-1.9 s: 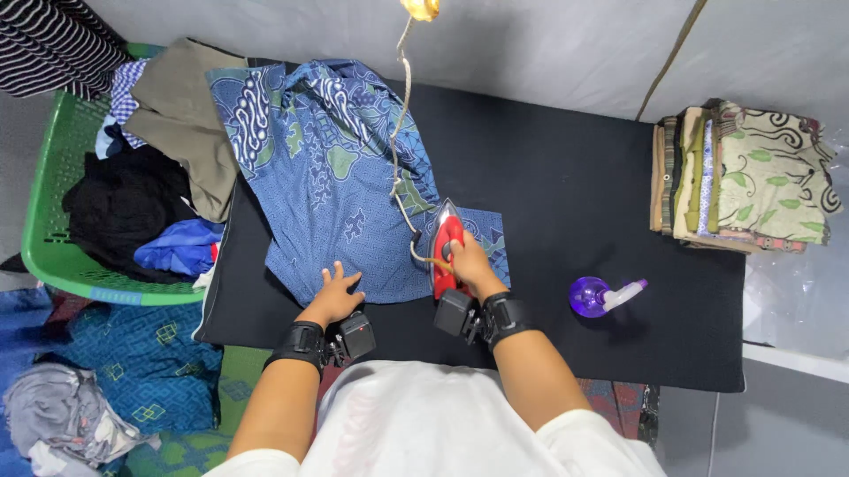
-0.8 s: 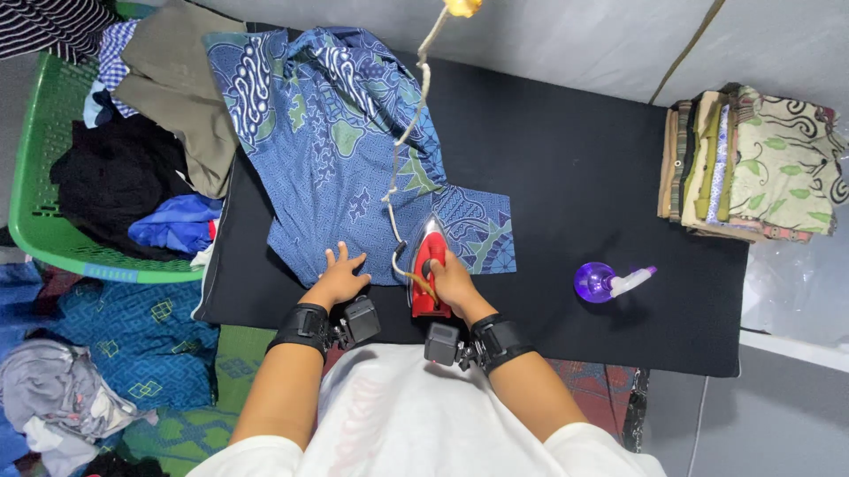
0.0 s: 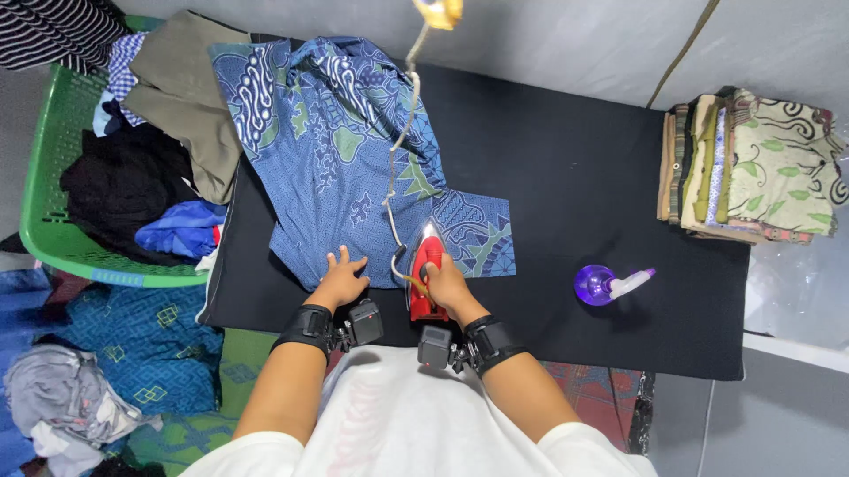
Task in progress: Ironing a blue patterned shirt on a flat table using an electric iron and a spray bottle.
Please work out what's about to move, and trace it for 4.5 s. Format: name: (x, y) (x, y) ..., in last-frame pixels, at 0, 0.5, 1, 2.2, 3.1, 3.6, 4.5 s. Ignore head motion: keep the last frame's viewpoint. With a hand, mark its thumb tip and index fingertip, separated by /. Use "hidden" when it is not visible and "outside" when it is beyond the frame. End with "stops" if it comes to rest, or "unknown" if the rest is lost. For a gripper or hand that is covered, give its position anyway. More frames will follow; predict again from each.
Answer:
red electric iron: (427, 273) (428, 260) (428, 258) (440, 244) (453, 243) (462, 244) (498, 279)
right hand: (430, 264)/(431, 262) (432, 248)/(436, 244) (433, 247)/(438, 249) (447, 233)/(447, 231) (458, 232)/(465, 224) (465, 236)/(470, 230) (507, 273)/(511, 264)

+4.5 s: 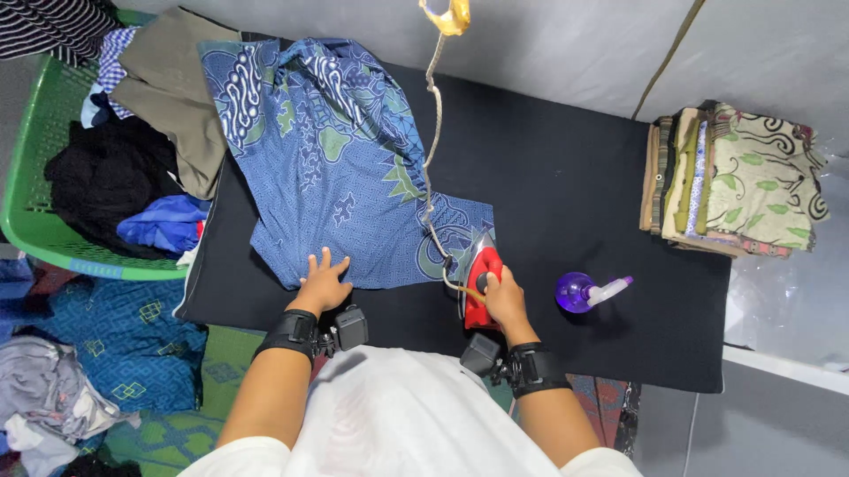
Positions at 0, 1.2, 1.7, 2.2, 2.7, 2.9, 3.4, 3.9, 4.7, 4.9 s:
red electric iron: (482, 280) (487, 275) (488, 244) (488, 274) (489, 241) (490, 262) (485, 259) (483, 249) (477, 242) (477, 242)
right hand: (491, 273)/(495, 265) (495, 267)/(495, 255) (494, 234)/(501, 226) (495, 269)/(500, 256) (496, 234)/(505, 225) (497, 253)/(501, 241) (491, 250)/(495, 240) (490, 242)/(496, 233) (482, 233)/(491, 221) (482, 235)/(494, 222)

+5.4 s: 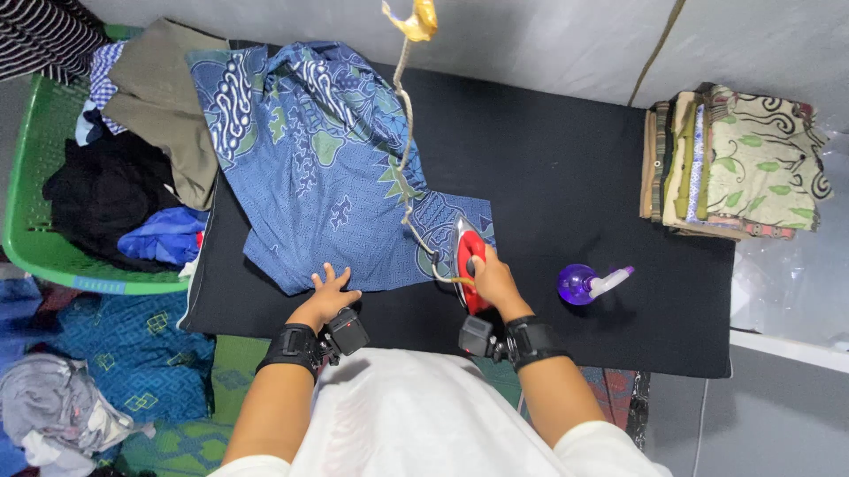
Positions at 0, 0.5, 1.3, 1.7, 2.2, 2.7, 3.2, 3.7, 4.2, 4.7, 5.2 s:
red electric iron: (471, 265) (460, 242) (447, 234) (426, 261) (410, 262) (404, 282) (419, 243) (417, 268) (445, 235) (490, 262) (477, 262)
left hand: (359, 296)/(349, 272) (359, 296)/(349, 272) (360, 299)/(350, 272) (354, 305)/(351, 275) (351, 307)/(350, 280) (350, 312)/(352, 285) (350, 314)/(355, 290) (354, 310)/(359, 290) (358, 305)/(358, 288) (364, 275)/(361, 270) (368, 270)/(344, 242)
right hand: (476, 257)/(479, 244) (464, 233)/(471, 225) (451, 224)/(456, 221) (431, 248)/(432, 247) (411, 251)/(415, 251) (406, 277)/(410, 275) (424, 231)/(426, 232) (417, 258)/(421, 260) (447, 226)/(459, 220) (494, 252)/(496, 240) (485, 263)/(480, 246)

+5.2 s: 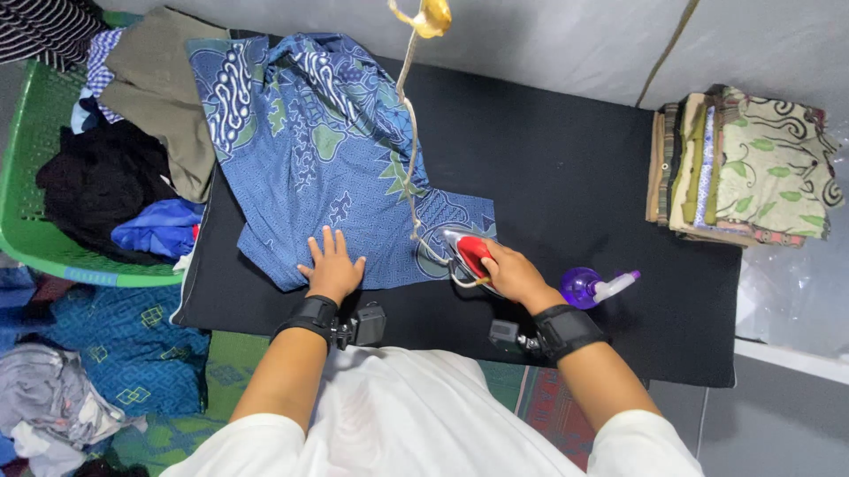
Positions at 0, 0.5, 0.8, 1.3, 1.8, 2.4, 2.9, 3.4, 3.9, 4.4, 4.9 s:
red electric iron: (476, 256) (448, 243) (453, 252) (428, 238) (428, 243) (437, 258) (405, 241) (433, 275) (414, 277) (454, 279) (428, 243)
left hand: (364, 262)/(340, 232) (353, 260)/(320, 227) (359, 271)/(321, 226) (353, 276)/(324, 228) (352, 275)/(323, 226) (352, 275)/(322, 227) (343, 278)/(322, 228) (323, 271)/(329, 233) stops
right hand: (484, 258)/(479, 240) (452, 238)/(450, 226) (459, 251)/(456, 239) (433, 237)/(434, 221) (434, 247)/(434, 235) (443, 263)/(441, 248) (412, 245)/(411, 230) (440, 285)/(437, 275) (418, 284)/(414, 271) (461, 291)/(459, 278) (428, 239)/(431, 223)

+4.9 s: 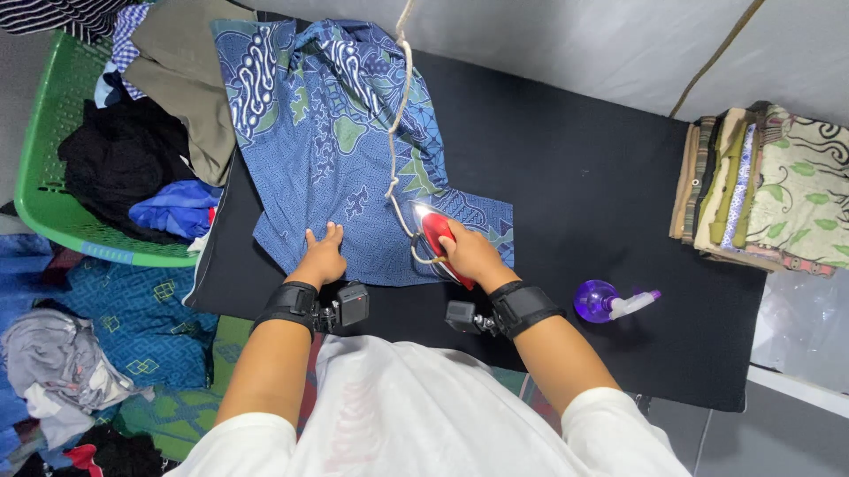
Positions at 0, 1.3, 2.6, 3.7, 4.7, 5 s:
red electric iron: (442, 241) (466, 243) (475, 232) (548, 205) (587, 148) (583, 152)
left hand: (337, 258)/(339, 225) (357, 273)/(341, 223) (359, 275)/(342, 226) (360, 276)/(345, 227) (357, 276)/(348, 231) (341, 289)/(338, 263)
right hand: (441, 238)/(445, 222) (467, 240)/(473, 227) (476, 229)/(482, 216) (545, 207)/(545, 199) (551, 179)/(566, 168) (552, 189)/(572, 179)

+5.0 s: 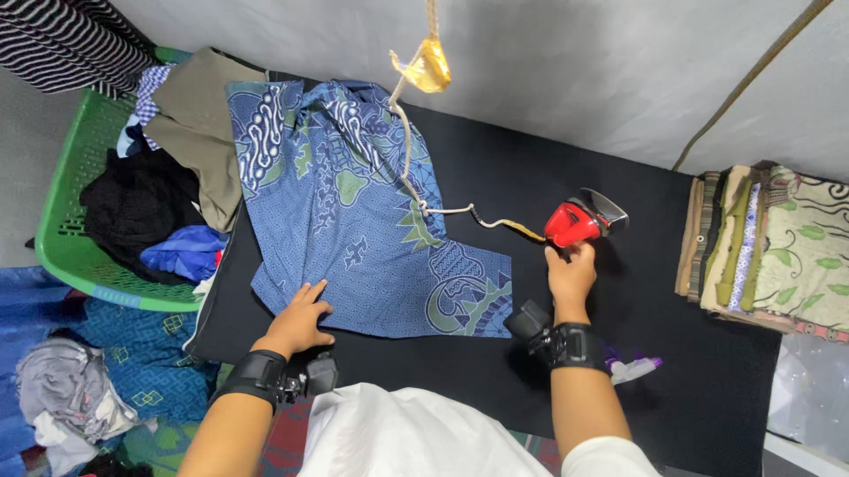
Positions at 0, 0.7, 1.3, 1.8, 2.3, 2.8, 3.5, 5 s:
blue patterned batik shirt: (348, 215) (356, 207) (373, 243) (345, 252) (148, 393) (359, 318) (357, 293) (328, 256)
left hand: (330, 342)/(330, 314) (390, 302)/(389, 291) (374, 306)/(377, 265) (197, 284)/(199, 273) unknown
right hand: (548, 247)/(569, 238) (402, 309)/(406, 284) (451, 332)/(441, 327) (447, 286)/(442, 277) (400, 366)/(385, 358) (479, 309)/(475, 314) (503, 317)/(517, 313) (388, 309)/(407, 313)

